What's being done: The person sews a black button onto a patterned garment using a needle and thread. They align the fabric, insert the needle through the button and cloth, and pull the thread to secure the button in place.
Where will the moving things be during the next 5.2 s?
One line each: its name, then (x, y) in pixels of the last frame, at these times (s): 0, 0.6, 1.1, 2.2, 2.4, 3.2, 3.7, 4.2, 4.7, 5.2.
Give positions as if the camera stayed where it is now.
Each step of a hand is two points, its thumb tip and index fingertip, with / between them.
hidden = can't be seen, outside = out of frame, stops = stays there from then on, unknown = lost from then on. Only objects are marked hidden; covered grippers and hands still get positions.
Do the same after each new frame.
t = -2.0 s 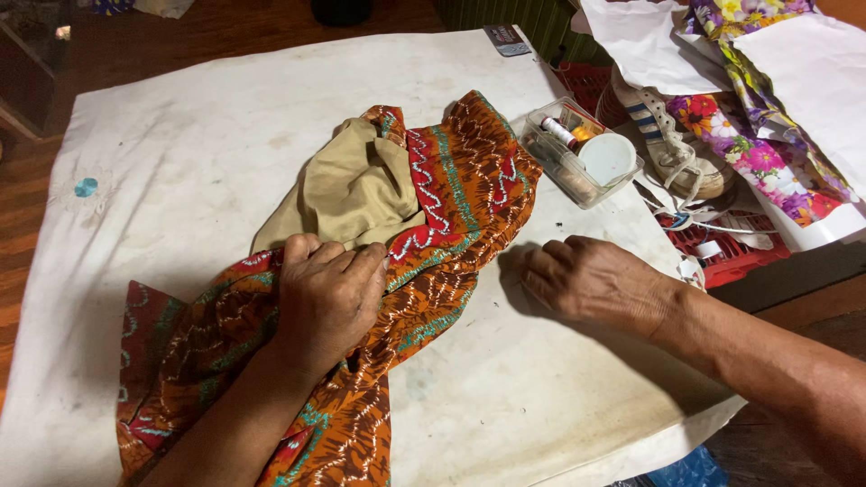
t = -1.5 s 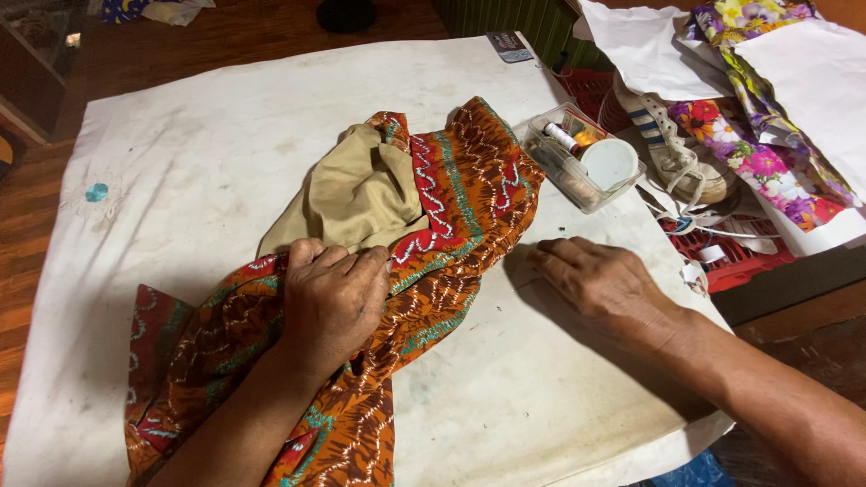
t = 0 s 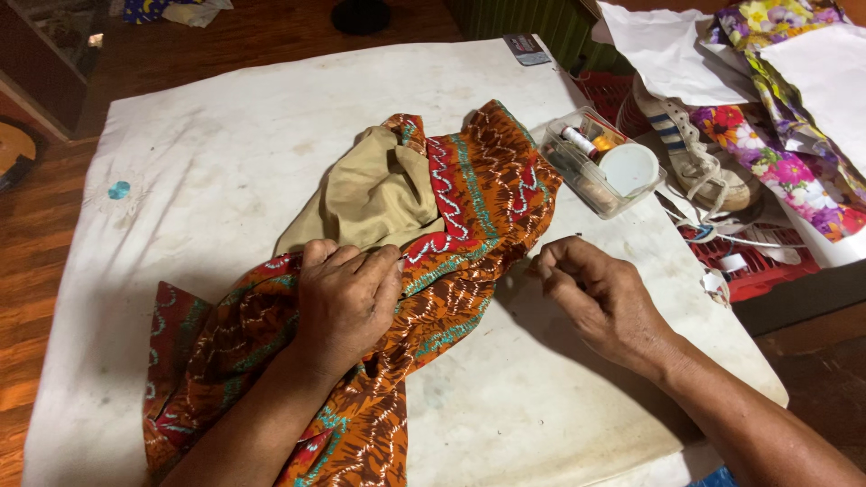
sewing needle with thread: (560, 239) (447, 193) (404, 227) (411, 252) (412, 252) (415, 263) (414, 264) (412, 263) hidden hidden
left hand: (398, 261)/(396, 251) (396, 261)/(393, 251) (394, 264)/(395, 253) (395, 265)/(397, 253) (398, 266)/(395, 254) (398, 280)/(402, 272) (398, 282)/(403, 278) (396, 282)/(404, 272) stops
right hand: (552, 276)/(544, 280) (469, 208)/(468, 198) (416, 226)/(425, 225) (440, 261)/(424, 232) (439, 257)/(422, 233) (444, 260)/(421, 244) (440, 261)/(422, 248) (427, 260)/(419, 250) (426, 258)/(422, 254) (421, 258)/(421, 266)

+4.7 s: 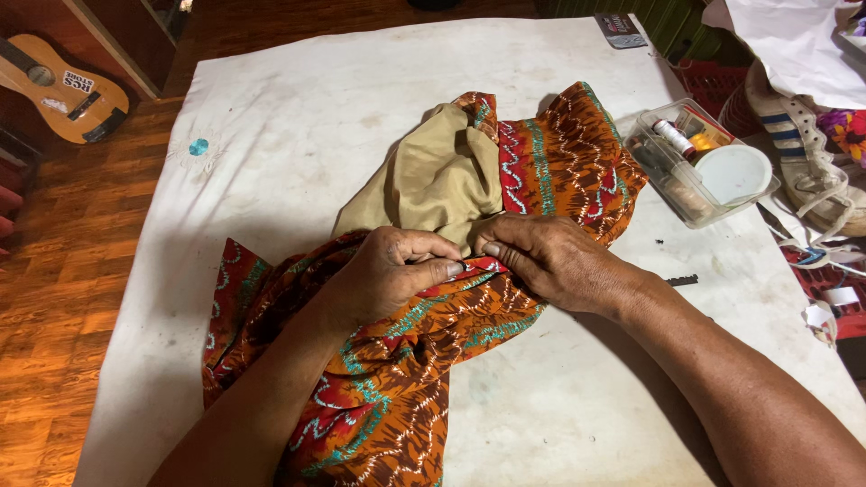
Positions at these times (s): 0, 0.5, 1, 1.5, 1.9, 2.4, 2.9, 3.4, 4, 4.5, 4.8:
sewing needle with thread: hidden hidden hidden hidden hidden hidden (462, 261) (470, 239) hidden hidden hidden
right hand: (490, 251)/(485, 246) (485, 250)/(483, 258) (483, 253)/(480, 263) (481, 251)/(476, 248) (482, 253)/(475, 246) (491, 258)/(477, 243) (492, 267)/(478, 248) (492, 243)/(475, 219) (485, 262)/(477, 239) (492, 275)/(469, 253) (487, 281)/(467, 249)

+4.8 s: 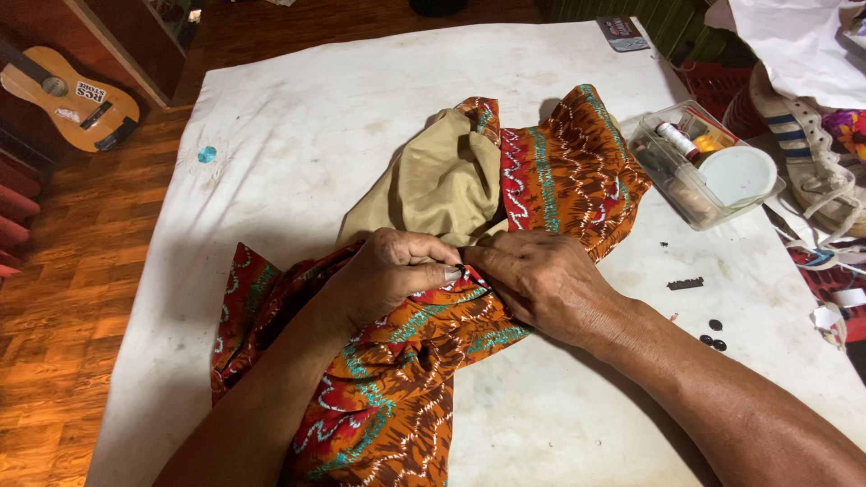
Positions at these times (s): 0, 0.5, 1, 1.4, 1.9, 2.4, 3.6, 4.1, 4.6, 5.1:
left hand: (449, 278)/(459, 269) (449, 271)/(462, 262) (450, 270)/(463, 262) (450, 276)/(464, 262) (453, 280)/(466, 269) (454, 279)/(467, 273) (456, 256)/(463, 249) (467, 263)/(467, 249) (468, 263)/(466, 248) (466, 268)/(473, 251)
right hand: (491, 285)/(471, 254) (514, 227)/(510, 188) (510, 249)/(506, 211) (480, 297)/(459, 260) (483, 297)/(464, 264) (478, 298)/(463, 268) (451, 369)/(445, 345) (444, 385)/(433, 363) (502, 272)/(507, 251) (516, 306)/(518, 290)

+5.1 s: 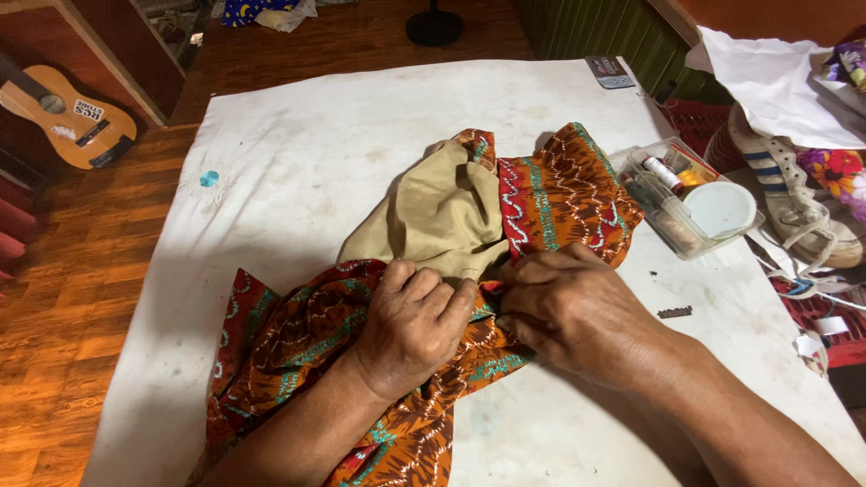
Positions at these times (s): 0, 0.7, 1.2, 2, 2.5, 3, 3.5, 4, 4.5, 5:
right hand: (512, 333)/(513, 317) (505, 309)/(515, 299) (506, 286)/(508, 267) (507, 311)/(499, 277) (504, 318)/(498, 286) (503, 318)/(502, 295) (502, 316)/(504, 295) (501, 319)/(506, 300) (500, 323)/(506, 301) (497, 324)/(506, 304)

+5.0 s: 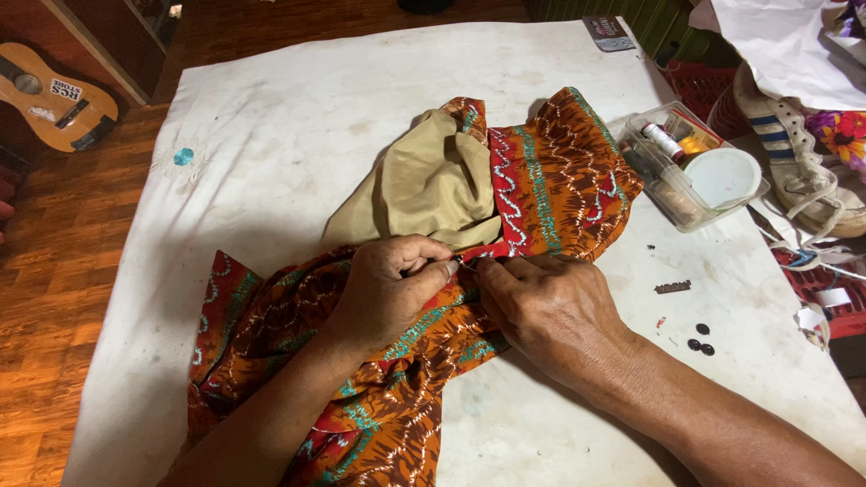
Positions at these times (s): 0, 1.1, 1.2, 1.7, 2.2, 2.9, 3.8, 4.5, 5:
left hand: (446, 268)/(450, 265) (450, 266)/(449, 261) (449, 264)/(446, 261) (445, 261)/(444, 253) (439, 259)/(441, 248) (443, 260)/(443, 247) (444, 260)/(442, 248) (445, 262)/(444, 253) (450, 262)/(450, 250)
right hand: (487, 304)/(496, 282) (481, 296)/(495, 288) (481, 295)/(495, 287) (476, 295)/(490, 283) (474, 290)/(482, 273) (475, 293)/(484, 280) (472, 292)/(480, 277) stops

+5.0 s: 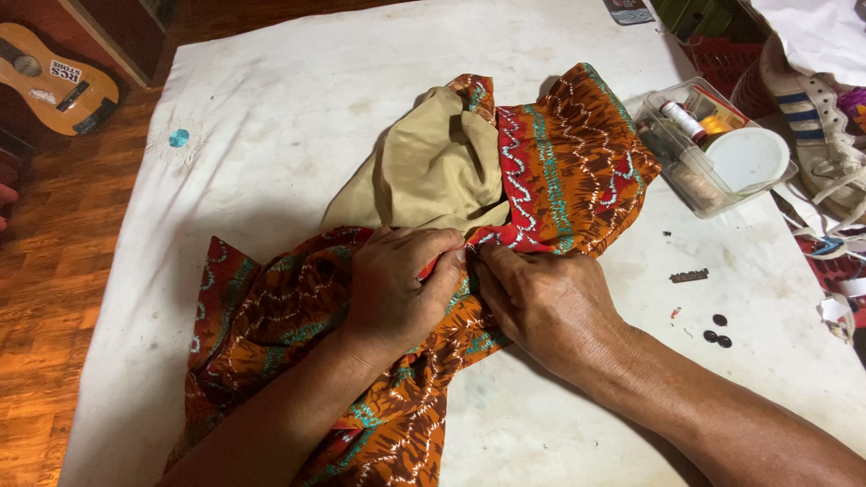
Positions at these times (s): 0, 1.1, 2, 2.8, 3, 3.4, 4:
right hand: (480, 280)/(486, 264) (477, 268)/(482, 261) (500, 257)/(474, 245) (486, 289)/(493, 263) (484, 291)/(488, 268) (487, 291)/(486, 265) (491, 283)/(498, 265)

